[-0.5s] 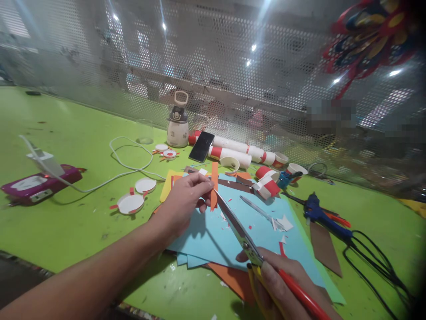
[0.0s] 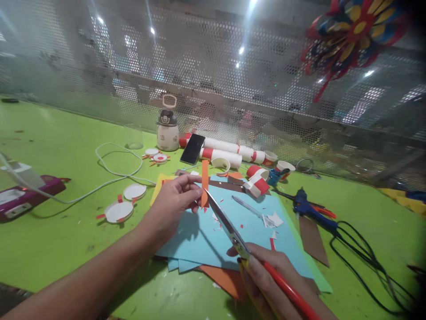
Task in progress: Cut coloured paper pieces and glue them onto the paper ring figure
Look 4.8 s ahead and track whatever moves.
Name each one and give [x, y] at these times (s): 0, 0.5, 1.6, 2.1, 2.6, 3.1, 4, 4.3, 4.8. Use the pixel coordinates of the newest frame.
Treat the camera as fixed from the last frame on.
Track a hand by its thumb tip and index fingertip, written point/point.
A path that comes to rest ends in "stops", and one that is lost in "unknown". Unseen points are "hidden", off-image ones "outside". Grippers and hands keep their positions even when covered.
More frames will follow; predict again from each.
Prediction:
left hand: [209, 190]/[206, 182] [209, 190]/[207, 180] [204, 184]/[201, 190] [203, 185]/[201, 192] [203, 184]/[199, 189] [205, 186]/[200, 190] [209, 189]/[201, 193] [208, 188]/[201, 192] [211, 191]/[203, 195]

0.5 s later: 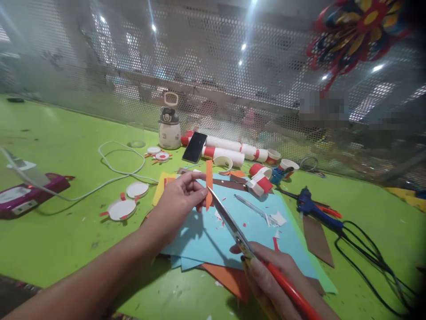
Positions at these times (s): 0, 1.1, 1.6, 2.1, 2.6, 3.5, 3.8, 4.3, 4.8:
left hand: [212, 189]/[209, 178] [206, 182]/[203, 189] [205, 183]/[203, 190] [205, 182]/[201, 187] [207, 184]/[202, 188] [211, 187]/[203, 191] [210, 187]/[203, 190] [213, 190]/[205, 194] [212, 191]/[206, 195]
right hand: [251, 258]/[234, 255] [245, 258]/[229, 254] [249, 256]/[232, 250] [243, 260]/[231, 250] [245, 262]/[232, 251] [244, 259]/[232, 252] stops

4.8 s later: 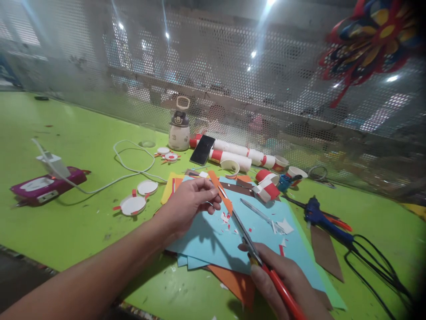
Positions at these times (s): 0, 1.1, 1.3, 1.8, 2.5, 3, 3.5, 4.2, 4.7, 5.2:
orange paper strip: [221, 192] [223, 198] [224, 200] [224, 201] [227, 204] [227, 207] [228, 207] [228, 208] [230, 216] [230, 223]
left hand: [222, 193]/[216, 196] [218, 187]/[216, 196] [219, 190]/[215, 197] [220, 190]/[216, 199] [222, 191]/[217, 199] [221, 192]/[216, 200] [221, 193]/[217, 202] [221, 194]/[217, 202] [223, 197]/[219, 205] [224, 200]/[220, 206]
right hand: [251, 263]/[240, 253] [247, 264]/[237, 257] [245, 264]/[237, 263] [245, 261]/[237, 257] [246, 258]/[240, 270] [246, 259]/[240, 273] [248, 260]/[237, 258] [249, 260]/[240, 270] unknown

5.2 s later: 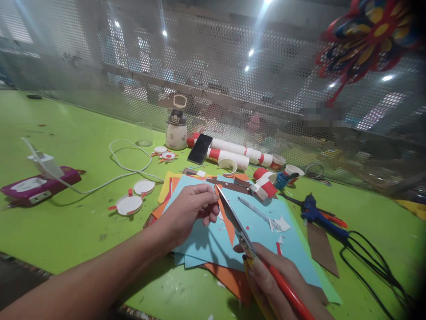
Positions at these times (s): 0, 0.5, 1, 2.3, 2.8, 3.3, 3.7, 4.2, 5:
red and yellow handled scissors: [251, 253] [252, 251] [251, 251] [251, 251] [250, 251] [251, 251] [251, 252] [254, 251] [253, 227]
left hand: [221, 199]/[217, 205] [220, 201]/[217, 206] [222, 202]/[218, 207] [221, 202]/[218, 207] [221, 202]/[218, 207] [220, 202]/[218, 207] [220, 201]/[217, 206] [220, 201]/[215, 206] [230, 202]/[224, 208]
right hand: [252, 260]/[242, 274] [248, 259]/[235, 255] [249, 258]/[236, 260] [247, 258]/[235, 260] [249, 262]/[234, 254] [248, 259]/[235, 257] [249, 260]/[236, 260] [247, 255]/[237, 255] [256, 235]/[253, 221]

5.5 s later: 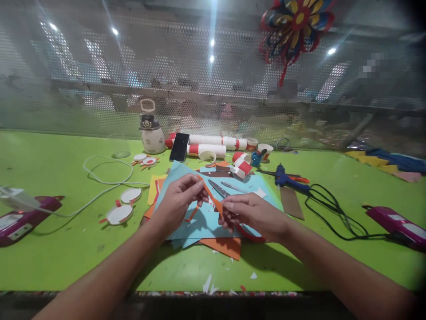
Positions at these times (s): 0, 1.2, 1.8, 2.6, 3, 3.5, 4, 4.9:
orange paper strip: [213, 198] [215, 200] [214, 200] [226, 210] [217, 200] [219, 216] [226, 210] [233, 204]
left hand: [208, 184]/[204, 191] [204, 183]/[204, 189] [205, 183]/[205, 189] [213, 214]/[232, 206] [221, 203]/[223, 207] [228, 213]/[222, 218] [231, 228]/[222, 224] [218, 202]/[218, 215]
right hand: [222, 205]/[223, 219] [222, 214]/[221, 225] [223, 215]/[217, 224] [221, 204]/[231, 215] [233, 185]/[228, 204] [225, 199]/[229, 205] [228, 193]/[232, 200] [237, 187]/[239, 193]

